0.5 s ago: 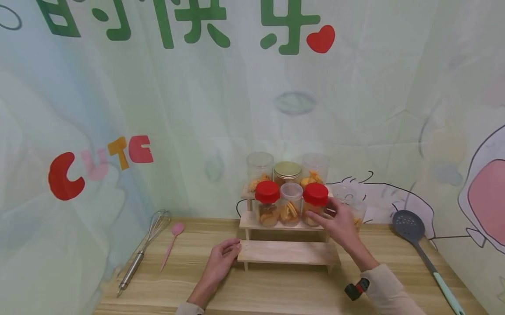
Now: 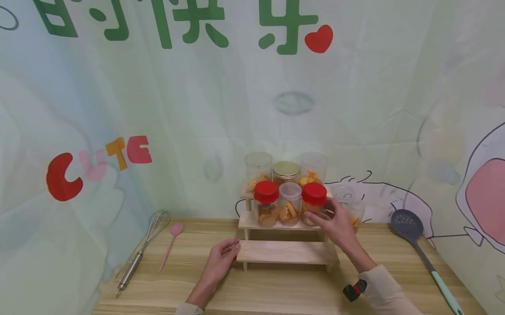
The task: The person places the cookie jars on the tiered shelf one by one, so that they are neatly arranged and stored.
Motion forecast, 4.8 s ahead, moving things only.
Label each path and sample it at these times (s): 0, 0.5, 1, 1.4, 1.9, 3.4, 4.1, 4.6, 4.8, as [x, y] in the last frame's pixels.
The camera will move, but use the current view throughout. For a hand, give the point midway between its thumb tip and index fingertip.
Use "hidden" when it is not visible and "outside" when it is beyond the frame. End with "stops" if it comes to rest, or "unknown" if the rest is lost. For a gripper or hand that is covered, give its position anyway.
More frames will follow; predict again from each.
small clear cookie jar with white lid: [355, 217] [355, 217] [355, 217] [355, 217] [354, 218] [364, 226] [340, 234] [312, 235] [303, 234]
right hand: [301, 204] [312, 213] [346, 215] [352, 212] [347, 209] [357, 217] [330, 226] [303, 226] [295, 226]

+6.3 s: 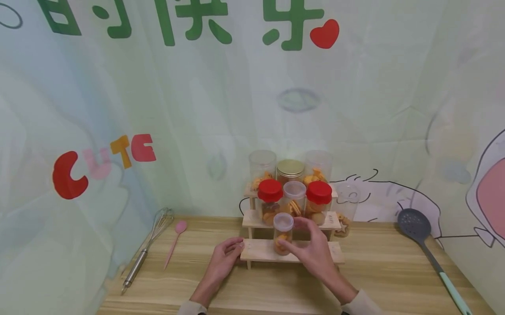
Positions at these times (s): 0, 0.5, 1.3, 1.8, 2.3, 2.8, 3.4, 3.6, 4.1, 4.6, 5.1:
tall clear jar of star and smiley cookies: [345, 212] [345, 212] [345, 212] [345, 212] [346, 212] [354, 217] [355, 230] [349, 235] [321, 233] [309, 230] [307, 230]
right hand: [277, 229] [319, 227] [347, 207] [341, 202] [338, 200] [347, 205] [348, 219] [341, 222] [313, 221] [301, 219] [299, 218]

